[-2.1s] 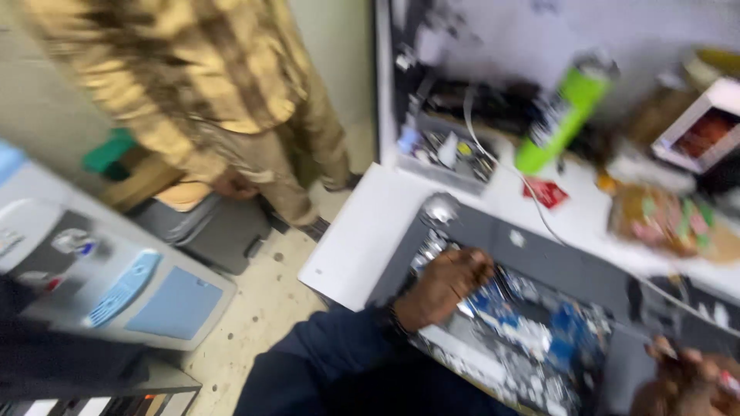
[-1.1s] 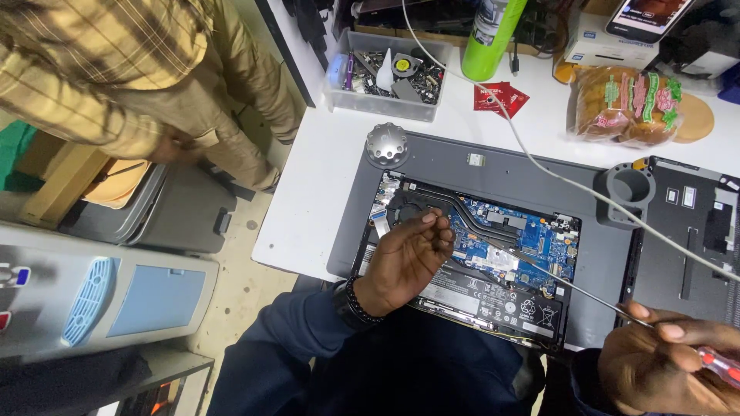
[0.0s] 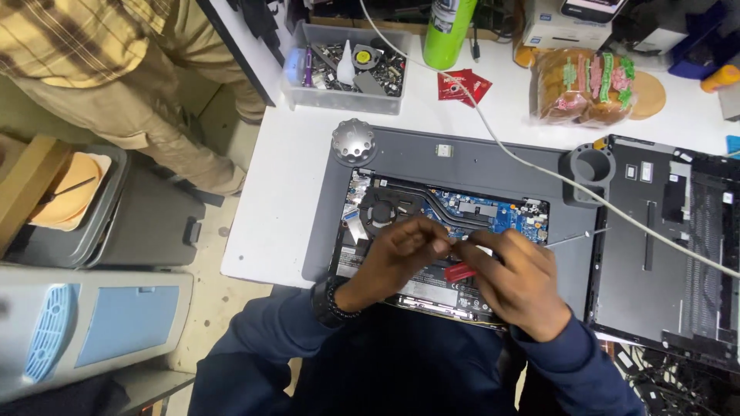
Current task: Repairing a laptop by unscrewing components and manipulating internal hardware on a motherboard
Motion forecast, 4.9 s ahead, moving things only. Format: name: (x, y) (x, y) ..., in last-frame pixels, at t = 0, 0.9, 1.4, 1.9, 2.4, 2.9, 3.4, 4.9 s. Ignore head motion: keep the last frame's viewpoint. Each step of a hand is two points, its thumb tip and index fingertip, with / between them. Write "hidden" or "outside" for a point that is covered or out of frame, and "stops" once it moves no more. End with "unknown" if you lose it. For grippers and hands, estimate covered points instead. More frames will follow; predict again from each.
long red-handled screwdriver: (520, 251) (498, 244) (490, 220) (513, 162) (471, 158) (483, 166) (479, 167) (477, 171)
left hand: (446, 246)/(449, 240) (427, 247)/(429, 245) (421, 239)/(424, 232) (364, 225)/(362, 207) (325, 218)/(327, 210) (325, 222)/(326, 212) (326, 214)/(326, 206) (312, 212)/(312, 208)
right hand: (472, 262)/(461, 253) (430, 261)/(436, 243) (421, 251)/(429, 231) (463, 191)/(474, 180) (436, 196)/(446, 188) (453, 195)/(442, 188) (448, 187)/(436, 184) (452, 193)/(434, 185)

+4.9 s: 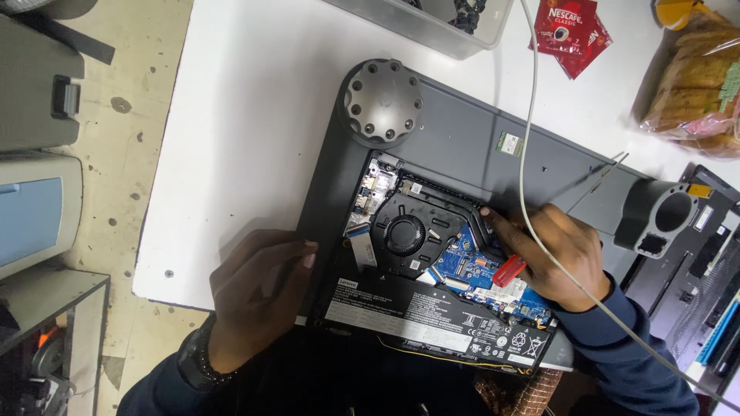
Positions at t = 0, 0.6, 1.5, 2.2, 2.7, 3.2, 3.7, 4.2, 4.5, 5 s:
long red-handled screwdriver: (561, 217) (561, 218) hidden (628, 345) (635, 349) (617, 317) (609, 301) (605, 312) stops
left hand: (309, 252)/(310, 246) (307, 253)/(308, 246) (310, 242)/(312, 242) (316, 247)/(318, 240) (337, 261)/(341, 247) (443, 235)/(503, 219) (492, 238)/(502, 230) (499, 242)/(504, 238) (492, 242)/(504, 238) (493, 249)/(502, 243)

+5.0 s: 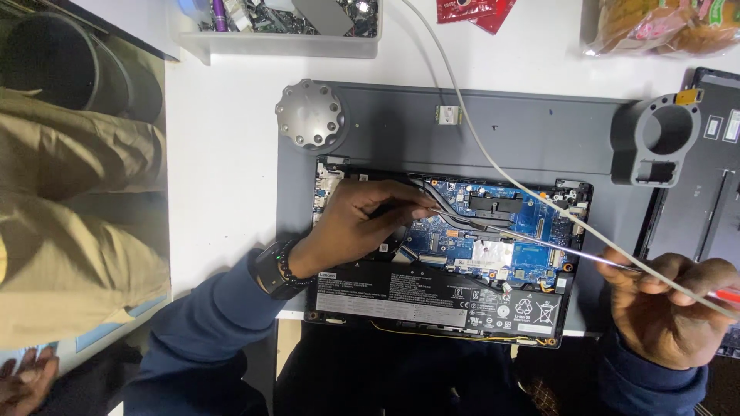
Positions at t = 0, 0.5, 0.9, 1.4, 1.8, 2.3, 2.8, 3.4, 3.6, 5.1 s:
long red-handled screwdriver: (607, 262) (605, 264) (605, 268) (604, 273) (604, 274) (600, 277) (583, 280) (603, 315) (604, 312) (610, 337)
left hand: (422, 213)/(430, 206) (418, 208)/(424, 206) (417, 210)/(422, 205) (416, 214)/(423, 214) (420, 217)/(424, 219) (413, 209)/(420, 209) (409, 202)/(415, 200) (412, 208)/(418, 209) (409, 202)/(414, 206) (396, 204)/(405, 208)
right hand: (701, 288)/(681, 296) (697, 292)/(679, 299) (714, 315)/(672, 304) (721, 321)/(674, 311) (720, 326)/(672, 314) (715, 341)/(666, 324) (690, 338)/(626, 311) (647, 363)/(679, 343) (634, 349)/(678, 348) (684, 373)/(660, 358)

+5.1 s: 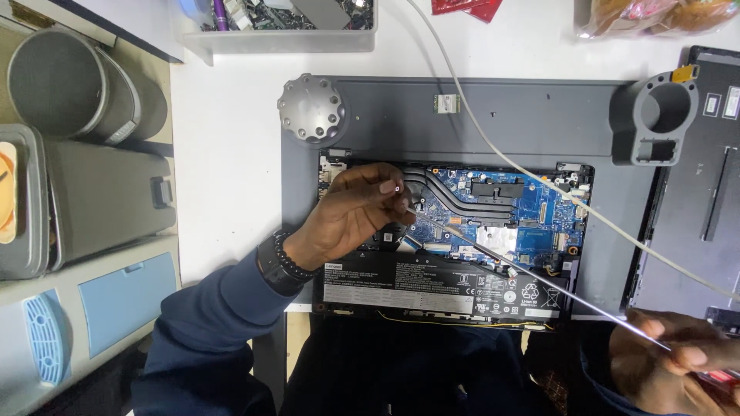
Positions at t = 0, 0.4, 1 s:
long red-handled screwdriver: (613, 319) (658, 307) (683, 279)
left hand: (390, 187)/(399, 190) (380, 185)/(386, 191) (371, 194)/(370, 202)
right hand: (688, 350)/(664, 337) (719, 332)/outside outside/(711, 349)

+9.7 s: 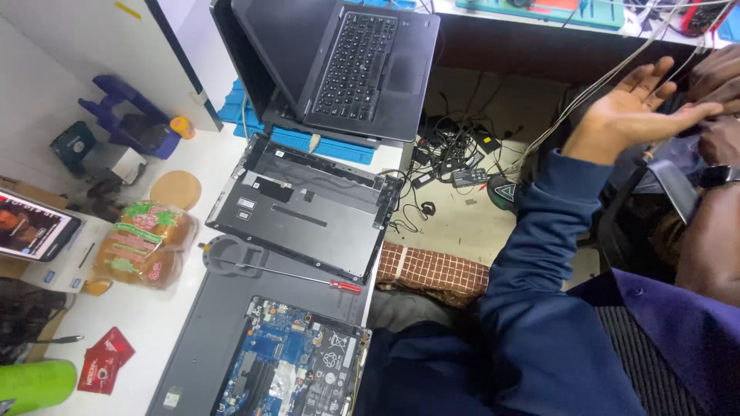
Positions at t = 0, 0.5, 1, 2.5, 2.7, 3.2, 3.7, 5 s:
orange and black screwdriver: hidden (639, 119) outside (298, 400) (264, 408) outside outside outside
right hand: (713, 110)/(697, 96) (667, 98)/(672, 70) outside (285, 399)/(297, 399) outside/(272, 406) outside outside outside

